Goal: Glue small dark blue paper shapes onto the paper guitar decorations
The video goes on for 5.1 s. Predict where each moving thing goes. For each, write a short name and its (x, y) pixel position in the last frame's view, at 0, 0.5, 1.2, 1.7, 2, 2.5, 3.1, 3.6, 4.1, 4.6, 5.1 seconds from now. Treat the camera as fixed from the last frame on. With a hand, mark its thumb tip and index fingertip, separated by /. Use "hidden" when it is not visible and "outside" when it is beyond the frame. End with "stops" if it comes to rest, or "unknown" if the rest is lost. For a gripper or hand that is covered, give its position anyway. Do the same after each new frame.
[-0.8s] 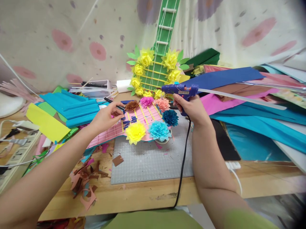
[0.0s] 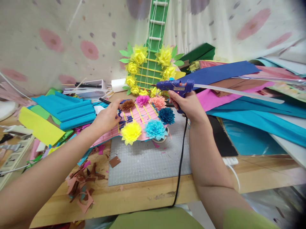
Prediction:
left hand: (119, 118)/(123, 101) (119, 118)/(125, 102) (120, 116)/(128, 106) (120, 118)/(127, 112) (121, 117)/(128, 112) (121, 117)/(128, 112) (122, 116)/(125, 105) (122, 114)/(118, 100) (122, 117)/(126, 103) (116, 112)/(117, 98) (114, 120)/(119, 106)

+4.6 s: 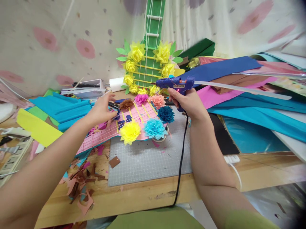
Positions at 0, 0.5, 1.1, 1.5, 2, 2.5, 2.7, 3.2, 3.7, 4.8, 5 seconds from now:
dark blue hot glue gun: (177, 83) (174, 85) (173, 86) (173, 86) (173, 86) (174, 86) (174, 86) (174, 86) (174, 85) (170, 88) (160, 95)
left hand: (115, 112)/(116, 97) (113, 119)/(117, 106) (116, 120)/(121, 107) (117, 117)/(121, 107) (119, 113)/(117, 104) (119, 114)/(121, 107) (122, 117)/(125, 113) (118, 119)/(125, 116) (118, 115)/(124, 108) (118, 115)/(113, 109) (118, 113)/(111, 107)
right hand: (166, 89)/(174, 97) (164, 91)/(171, 100) (163, 92)/(170, 101) (163, 91)/(171, 101) (164, 91)/(171, 100) (165, 91)/(171, 99) (164, 91)/(171, 100) (163, 91)/(171, 100) (163, 91)/(172, 99) (160, 93)/(166, 101) (153, 101)/(158, 106)

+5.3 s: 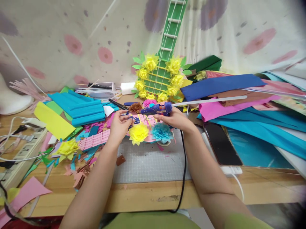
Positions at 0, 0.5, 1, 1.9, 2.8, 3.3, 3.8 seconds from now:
dark blue hot glue gun: (158, 109) (152, 113) (152, 113) (157, 108) (180, 97) (188, 94) (196, 91)
left hand: (133, 119)/(126, 112) (133, 119)/(122, 114) (134, 119)/(123, 113) (134, 120)/(124, 113) (124, 118)/(117, 108) (128, 113)/(135, 110) (132, 115)/(136, 113)
right hand: (153, 116)/(156, 118) (148, 119)/(148, 117) (148, 120)/(147, 116) (152, 115)/(153, 115) (171, 101)/(174, 109) (177, 97)/(181, 106) (185, 94)/(187, 104)

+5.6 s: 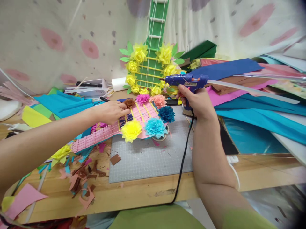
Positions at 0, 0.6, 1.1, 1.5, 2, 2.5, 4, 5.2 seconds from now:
dark blue hot glue gun: (188, 81) (188, 81) (188, 80) (184, 83) (176, 86) (159, 94) (147, 99) (145, 108)
right hand: (177, 85)/(180, 96) (177, 85)/(180, 96) (177, 84)/(179, 96) (173, 87)/(178, 97) (165, 91)/(172, 100) (151, 100)/(157, 105) (141, 114)/(144, 108) (140, 116)/(139, 112)

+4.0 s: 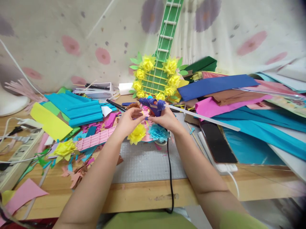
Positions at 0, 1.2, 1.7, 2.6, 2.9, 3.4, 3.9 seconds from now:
dark blue hot glue gun: (153, 104) (152, 112) (151, 112) (159, 104) (177, 95) (170, 100) (177, 96)
small white stick: hidden hidden hidden hidden hidden (106, 122) (108, 112)
left hand: (143, 117)/(142, 112) (131, 115)/(129, 115) (131, 115)/(129, 115) (128, 118)/(126, 118) (116, 123)/(113, 123) (110, 123)/(105, 121) (112, 114)/(111, 111)
right hand: (147, 118)/(149, 112) (146, 119)/(145, 115) (146, 119)/(144, 116) (153, 111)/(157, 113) (165, 100)/(172, 109) (159, 103)/(164, 111) (164, 100)/(168, 107)

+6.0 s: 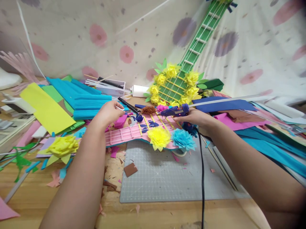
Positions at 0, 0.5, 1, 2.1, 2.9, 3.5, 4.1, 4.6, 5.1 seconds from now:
right hand: (172, 120)/(172, 116) (171, 121)/(171, 119) (179, 128)/(187, 127) (141, 120)/(137, 112) (141, 121)/(137, 112) (141, 120)/(137, 112) (155, 114)/(153, 106) unknown

